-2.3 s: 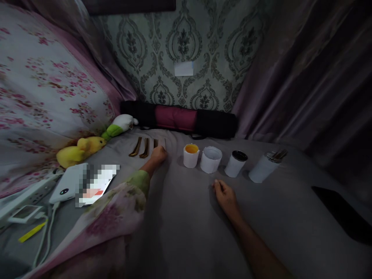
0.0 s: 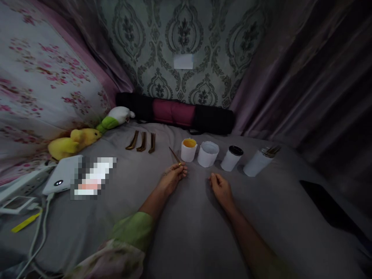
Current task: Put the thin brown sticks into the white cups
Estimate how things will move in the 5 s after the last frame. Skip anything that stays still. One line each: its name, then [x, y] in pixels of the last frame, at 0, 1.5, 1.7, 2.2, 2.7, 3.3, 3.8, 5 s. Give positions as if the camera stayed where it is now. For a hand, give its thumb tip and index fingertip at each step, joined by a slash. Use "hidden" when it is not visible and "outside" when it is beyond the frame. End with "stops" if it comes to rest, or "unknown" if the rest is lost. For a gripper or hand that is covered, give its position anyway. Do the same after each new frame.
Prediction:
thin brown stick: [175, 157] [186, 147] [191, 147] [205, 163] [213, 166] [217, 171] [218, 173] [220, 173]
left hand: [184, 167]/[185, 164] [187, 171]/[191, 167] [187, 172]/[191, 168] [190, 177]/[195, 170] [193, 179]/[197, 173] [195, 180]/[199, 175] [195, 182]/[200, 175] [198, 177]/[201, 175]
right hand: [212, 174]/[209, 181] [213, 173]/[209, 180] [213, 174]/[209, 179] [213, 174]/[209, 175] [212, 175]/[208, 173] [211, 175]/[208, 172] [212, 174]/[208, 173] [216, 172]/[213, 172]

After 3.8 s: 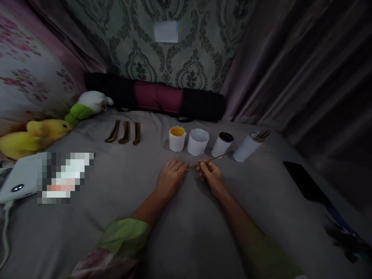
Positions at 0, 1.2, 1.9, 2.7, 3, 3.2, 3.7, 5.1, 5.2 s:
left hand: [184, 172]/[190, 165] [187, 167]/[190, 165] [190, 167]/[193, 168] [190, 170]/[193, 170] stops
right hand: [202, 163]/[198, 162] [206, 161]/[203, 161] [204, 163]/[201, 163] [203, 164]/[200, 164] [204, 163]/[201, 163] [205, 162]/[202, 162] [214, 159]/[210, 159] [230, 155]/[225, 156] [230, 155]/[225, 156]

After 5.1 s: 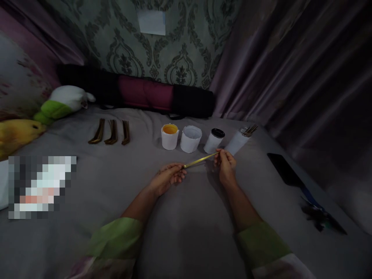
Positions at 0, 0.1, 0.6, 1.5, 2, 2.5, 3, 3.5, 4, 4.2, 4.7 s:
thin brown stick: [203, 159] [203, 159] [202, 161] [207, 158] [240, 140] [272, 122] [278, 121] [280, 119] [267, 121] [263, 122] [256, 126]
right hand: [223, 150]/[217, 151] [222, 150]/[218, 151] [222, 151]/[218, 152] [234, 146]/[230, 148] [273, 131]/[268, 131] [315, 115]/[311, 115] [328, 110]/[320, 112] [320, 104]/[309, 106] unknown

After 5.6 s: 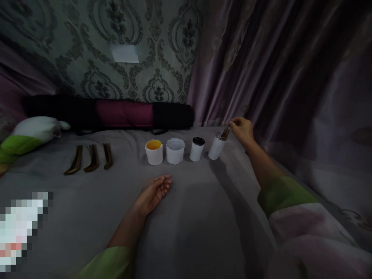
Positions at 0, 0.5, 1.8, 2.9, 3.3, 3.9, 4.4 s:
right hand: [231, 122]/[229, 122] [227, 123]/[226, 123] [230, 127]/[228, 128] [234, 123]/[232, 124] [237, 119]/[234, 121] [239, 120]/[233, 122] [230, 132]/[223, 134]

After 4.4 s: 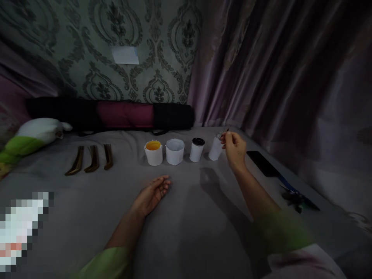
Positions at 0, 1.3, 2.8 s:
left hand: [165, 179]/[168, 177] [166, 179]/[168, 177] [154, 171]/[152, 173]
right hand: [229, 132]/[222, 135] [194, 161]/[191, 168] [196, 162]/[192, 167]

